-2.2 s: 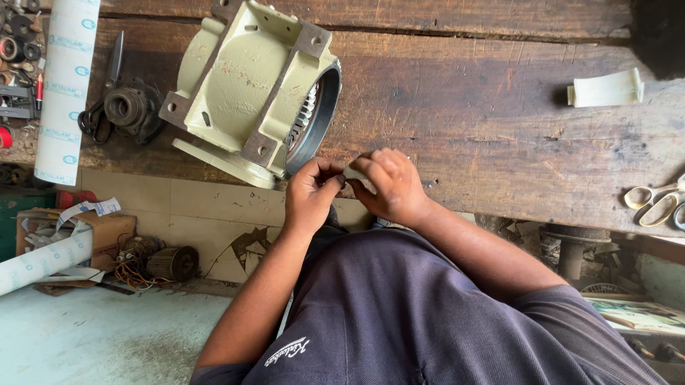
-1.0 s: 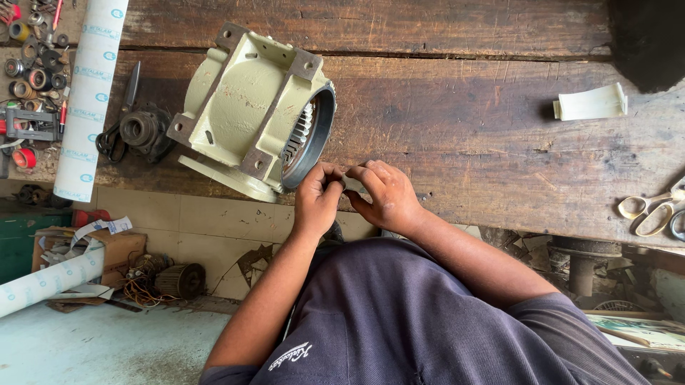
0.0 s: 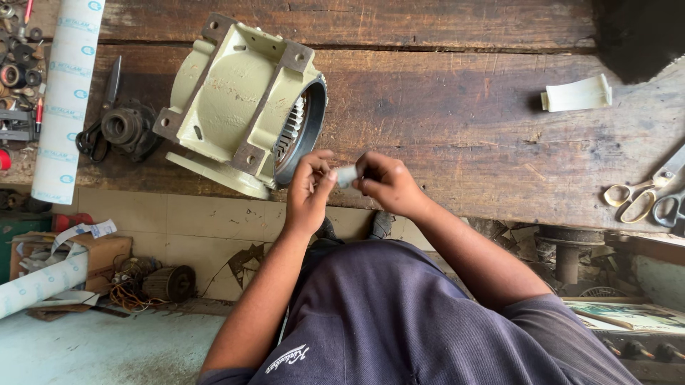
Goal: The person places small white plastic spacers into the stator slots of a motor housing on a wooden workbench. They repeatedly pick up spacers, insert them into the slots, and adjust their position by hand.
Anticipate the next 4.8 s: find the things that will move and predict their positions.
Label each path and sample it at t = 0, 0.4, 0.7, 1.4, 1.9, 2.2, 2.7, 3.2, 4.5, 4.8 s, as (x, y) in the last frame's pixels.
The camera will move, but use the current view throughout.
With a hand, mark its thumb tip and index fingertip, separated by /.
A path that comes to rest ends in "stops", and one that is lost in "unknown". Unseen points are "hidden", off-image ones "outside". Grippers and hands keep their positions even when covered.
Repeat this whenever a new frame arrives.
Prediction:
white plastic spacer strip: (345, 175) (360, 170) (353, 198) (350, 199) (339, 201) (333, 198) (346, 187) (358, 179) (355, 161) (354, 163)
left hand: (332, 174)/(331, 166) (340, 192)/(341, 185) (347, 199)/(346, 192) (339, 199)/(341, 192) (331, 195)/(336, 194) (326, 191)/(328, 190) (339, 180)/(340, 177) (345, 173)/(346, 167) (344, 165)/(345, 158) (343, 170)/(342, 163)
right hand: (356, 184)/(360, 176) (373, 169)/(387, 142) (358, 214)/(344, 186) (350, 214)/(344, 191) (334, 216)/(333, 190) (326, 215)/(324, 189) (341, 205)/(337, 177) (349, 195)/(348, 166) (356, 172)/(349, 149) (352, 175)/(346, 150)

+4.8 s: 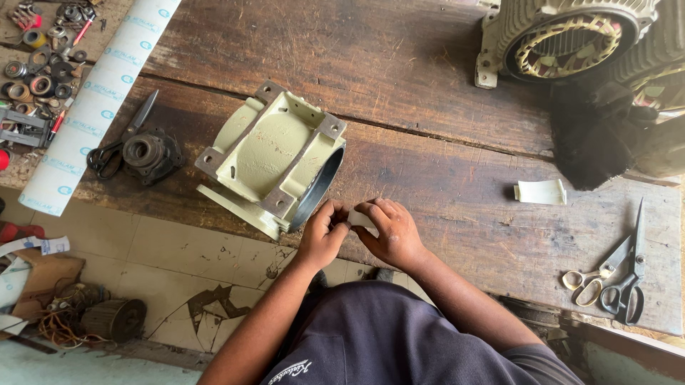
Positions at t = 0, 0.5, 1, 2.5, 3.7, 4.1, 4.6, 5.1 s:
white plastic spacer strip: (360, 219) (353, 220) (350, 223) (361, 228) (353, 227) (319, 201) (310, 197) (308, 197)
left hand: (347, 223)/(347, 217) (339, 219)/(341, 215) (338, 217)/(340, 212) (346, 231)/(346, 221) (337, 225)/(340, 218) (318, 257)/(315, 235) (315, 261)/(304, 229) (314, 260)/(304, 228)
right hand: (358, 229)/(358, 208) (350, 231)/(350, 209) (343, 233)/(345, 213) (353, 237)/(356, 219) (347, 231)/(348, 217) (319, 208)/(320, 194) (308, 202)/(313, 195) (303, 200)/(312, 190)

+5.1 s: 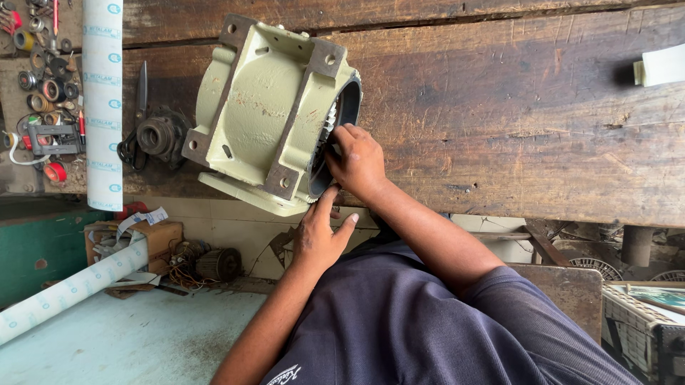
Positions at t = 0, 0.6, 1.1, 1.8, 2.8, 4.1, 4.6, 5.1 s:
left hand: (355, 218)/(337, 184) (356, 216)/(339, 182) (356, 216)/(340, 180) (355, 215)/(339, 182) (355, 214)/(339, 181) (350, 208)/(334, 179) (354, 209)/(327, 174) (356, 209)/(325, 174)
right hand: (328, 152)/(335, 138) (336, 164)/(332, 146) (329, 155)/(334, 145) (341, 159)/(347, 157) (333, 161)/(340, 148) (331, 147)/(337, 142) stops

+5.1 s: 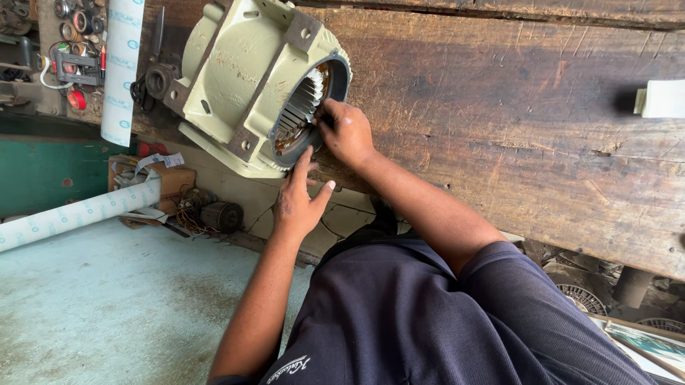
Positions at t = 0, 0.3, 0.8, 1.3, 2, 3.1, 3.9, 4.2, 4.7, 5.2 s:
pale green motor housing: (260, 86) (260, 86) (260, 86) (260, 86) (276, 77) (247, 86) (255, 85) stops
left hand: (332, 186)/(307, 146) (331, 185)/(306, 147) (331, 186)/(307, 146) (318, 195)/(310, 176) (272, 148)/(228, 127) (313, 184)/(297, 157) (318, 187)/(307, 155) (319, 186)/(307, 154) (319, 187)/(306, 157) (313, 179)/(294, 144)
right hand: (318, 121)/(322, 114) (318, 120)/(320, 113) (316, 118)/(319, 111) (318, 136)/(325, 128) (301, 180)/(310, 152) (316, 120)/(317, 107) (308, 110)/(312, 91) (309, 111)/(311, 90) (311, 108)/(309, 87) (323, 67)/(331, 11)

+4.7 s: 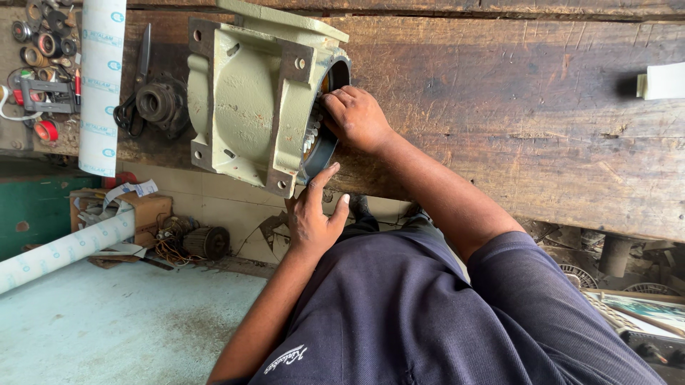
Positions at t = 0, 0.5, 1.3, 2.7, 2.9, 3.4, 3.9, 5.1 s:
white plastic spacer strip: hidden hidden hidden hidden hidden hidden outside (651, 94)
stack of white plastic spacers: (663, 82) (663, 82) (663, 82) (663, 82) (663, 82) outside outside outside
left hand: (344, 197)/(331, 167) (337, 190)/(316, 156) (245, 184)/(235, 164) (266, 181)/(246, 168) (276, 187)/(309, 182) (429, 191)/(433, 196) (632, 133)/(662, 96) outside/(673, 64)
right hand: (323, 118)/(322, 96) (338, 75)/(352, 18) (359, 177)/(375, 151) (351, 151)/(354, 139) (431, 134)/(437, 127) (653, 72)/outside (673, 110)/outside outside

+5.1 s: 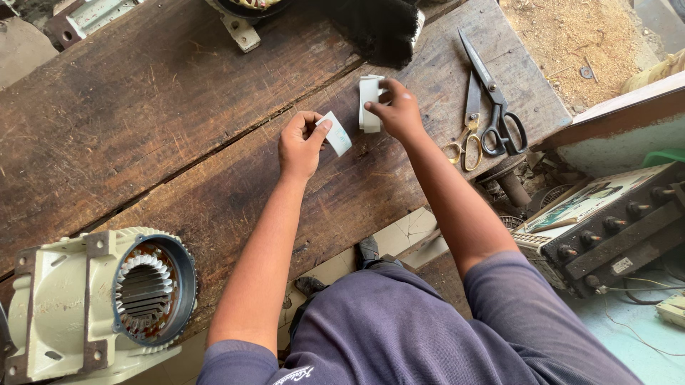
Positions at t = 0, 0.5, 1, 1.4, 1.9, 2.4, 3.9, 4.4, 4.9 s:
white plastic spacer strip: (334, 134) (294, 195) (254, 264) (243, 286) (242, 310) (227, 345) (228, 360) (233, 354) (241, 335)
left hand: (333, 113)/(328, 114) (278, 197)/(278, 193) (245, 263)/(244, 261) (237, 284)/(234, 284) (239, 304)/(236, 300) (228, 336)/(222, 334) (224, 356)/(222, 352) (233, 349)/(230, 344) (241, 332)/(239, 327)
right hand: (358, 99)/(372, 76) (302, 210)/(287, 186) (270, 265)/(241, 260) (248, 297)/(224, 286) (250, 323)/(224, 312) (230, 364)/(208, 351) (235, 375)/(210, 359) (241, 370)/(213, 359) (250, 352)/(222, 341)

